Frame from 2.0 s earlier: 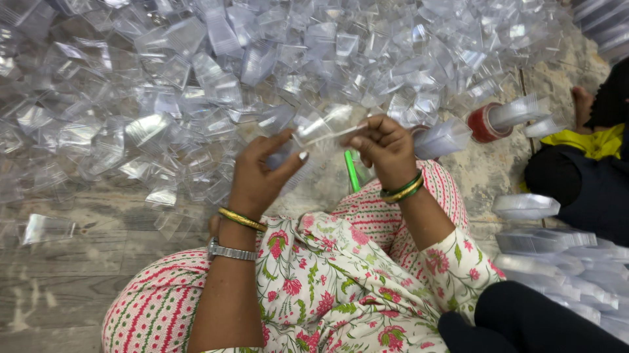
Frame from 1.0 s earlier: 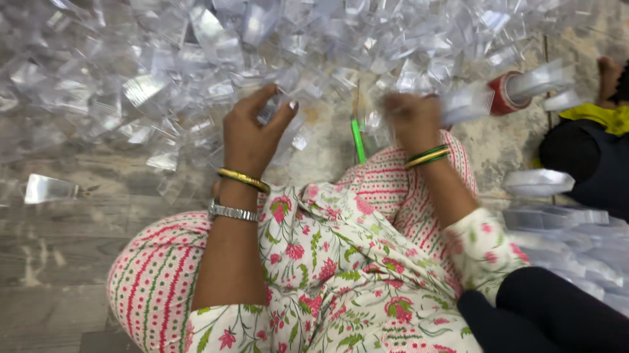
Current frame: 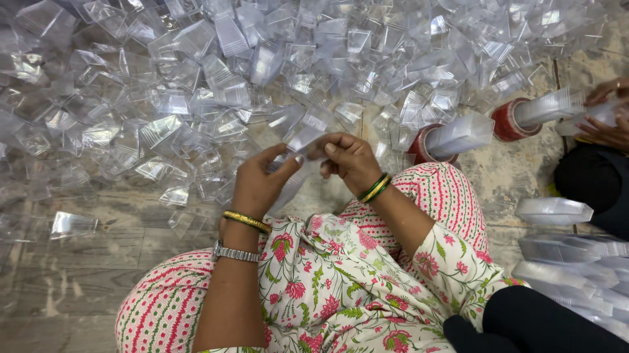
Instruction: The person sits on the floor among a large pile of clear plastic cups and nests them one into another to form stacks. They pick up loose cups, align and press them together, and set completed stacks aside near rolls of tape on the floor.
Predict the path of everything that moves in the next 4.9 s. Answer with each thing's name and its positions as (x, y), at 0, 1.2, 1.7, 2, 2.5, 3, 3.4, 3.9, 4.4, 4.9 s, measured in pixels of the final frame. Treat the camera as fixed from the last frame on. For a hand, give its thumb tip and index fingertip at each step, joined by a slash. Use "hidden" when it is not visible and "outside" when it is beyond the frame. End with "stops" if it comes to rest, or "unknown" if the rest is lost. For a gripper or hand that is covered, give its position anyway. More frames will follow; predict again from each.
stack of nested clear plastic cups: (291, 178) (286, 169) (290, 176) (307, 193) (301, 174) (302, 175) (316, 161) (383, 187) (424, 184) (378, 179)
clear plastic cup: hidden (330, 149) (335, 142) (324, 165) hidden hidden hidden hidden hidden hidden
left hand: (297, 161)/(284, 148) (244, 130)/(284, 132) (284, 145)/(287, 142) (309, 166)/(312, 149) (262, 133)/(297, 143) (260, 130)/(303, 139) (260, 132)/(303, 127) (226, 127)/(263, 125) (271, 153)/(283, 150) (369, 228)/(352, 171)
right hand: (330, 147)/(321, 142) (341, 140)/(345, 129) (338, 137)/(341, 114) (341, 152)/(331, 124) (359, 154)/(358, 148) (341, 146)/(331, 137) (336, 149)/(348, 114) (412, 168)/(392, 136) (451, 189)/(454, 145) (388, 199)/(399, 150)

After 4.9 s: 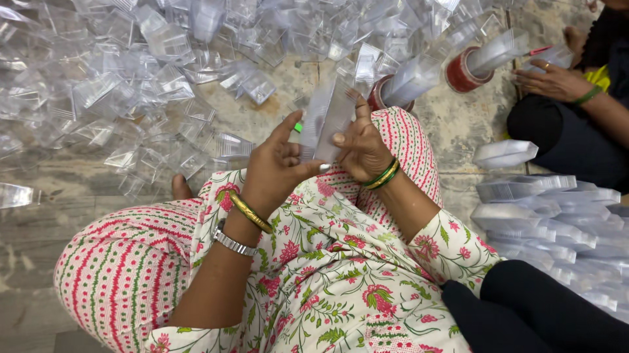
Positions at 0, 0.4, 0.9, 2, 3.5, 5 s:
stack of nested clear plastic cups: (327, 120) (335, 111) (314, 141) (306, 143) (312, 138) (302, 158)
left hand: (321, 168)/(301, 114) (320, 160)/(308, 124) (284, 130)/(282, 108) (264, 114)/(286, 113) (312, 137)/(294, 134) (256, 109)/(313, 130)
right hand: (337, 137)/(347, 91) (345, 121)/(355, 82) (325, 155)/(327, 94) (341, 117)/(337, 81) (329, 138)/(320, 102) (388, 79)/(420, 37)

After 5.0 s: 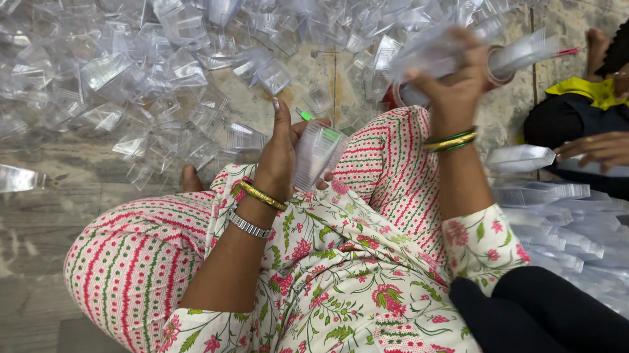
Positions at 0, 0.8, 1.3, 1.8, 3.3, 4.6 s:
stack of nested clear plastic cups: (318, 155) (332, 140) (339, 133) (311, 163) (313, 161) (348, 125)
left hand: (275, 102)/(330, 126) (318, 130)/(326, 115) (321, 125)/(333, 134) (306, 113)/(327, 135) (280, 104)/(319, 126) (312, 122)/(327, 129)
right hand: (412, 76)/(450, 34) (362, 145)/(345, 88) (367, 138)/(356, 79) (469, 63)/(524, 33) (437, 81)/(472, 46) (371, 144)/(375, 74)

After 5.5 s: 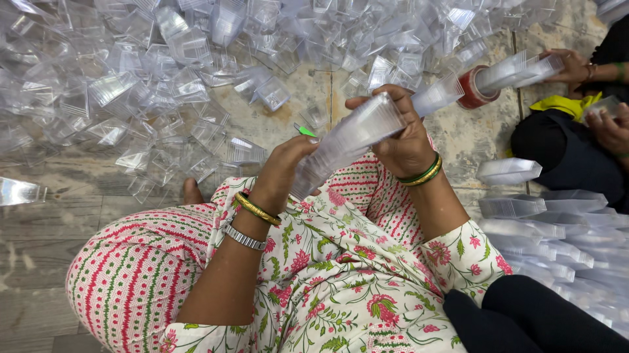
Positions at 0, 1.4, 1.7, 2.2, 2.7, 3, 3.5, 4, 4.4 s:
stack of nested clear plastic cups: (344, 142) (209, 98) (100, 87) (192, 91) (222, 110) (237, 115) (261, 138) (278, 138) (267, 126)
clear plastic cup: hidden hidden hidden (280, 138) (282, 140) (291, 118) (293, 94) (364, 98) (449, 84)
left hand: (309, 144)/(324, 146) (168, 91)/(201, 82) (21, 75)/(76, 55) (108, 60)/(201, 76) (192, 76)/(218, 79) (222, 89)/(234, 102) (263, 113)/(262, 128) (277, 128)/(268, 115) (246, 98)/(263, 113)
right hand: (378, 149)/(378, 91) (315, 126)/(305, 79) (265, 155)/(245, 136) (291, 135)/(288, 124) (305, 127)/(299, 123) (310, 114)/(303, 107) (323, 104)/(317, 93) (372, 92)/(376, 83) (466, 87)/(468, 74)

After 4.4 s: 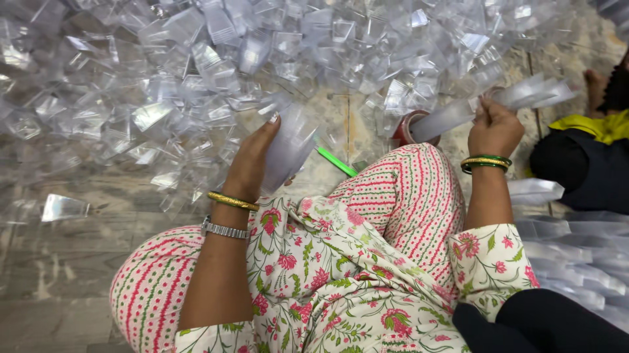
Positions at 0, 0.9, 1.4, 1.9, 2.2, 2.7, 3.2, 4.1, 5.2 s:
stack of nested clear plastic cups: (289, 149) (295, 150) (298, 153) (297, 161) (299, 159) (301, 161) (300, 165) stops
clear plastic cup: hidden hidden (312, 133) (317, 139) (321, 136) (314, 144) (313, 144) (332, 122) (317, 146)
left hand: (271, 124)/(286, 137) (273, 120)/(294, 134) (287, 121)/(295, 137) (293, 127)/(288, 150) (292, 126)/(288, 151) (296, 128)/(292, 151) (302, 131)/(294, 152) (301, 135)/(295, 149) (312, 143)/(302, 146)
right hand: (483, 109)/(485, 97) (299, 169)/(297, 158) (345, 127)/(335, 119) (337, 139)/(336, 122) (347, 133)/(345, 120) (332, 150)/(329, 137) (328, 151)/(328, 137) (355, 131)/(356, 118) (329, 152)/(330, 140)

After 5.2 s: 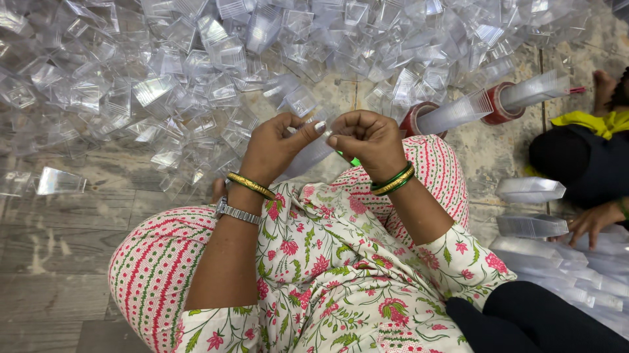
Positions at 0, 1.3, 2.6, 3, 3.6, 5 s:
stack of nested clear plastic cups: (308, 154) (309, 154) (297, 142) (298, 169) (280, 163) (403, 193)
left hand: (318, 128)/(307, 131) (318, 128)/(306, 131) (292, 111)/(288, 117) (282, 111)/(287, 138) (267, 103)/(261, 128) (228, 117)/(253, 127)
right hand: (335, 139)/(336, 127) (334, 138)/(335, 125) (328, 116)/(318, 106) (323, 135)/(310, 127) (313, 144)/(311, 134) (429, 193)/(407, 129)

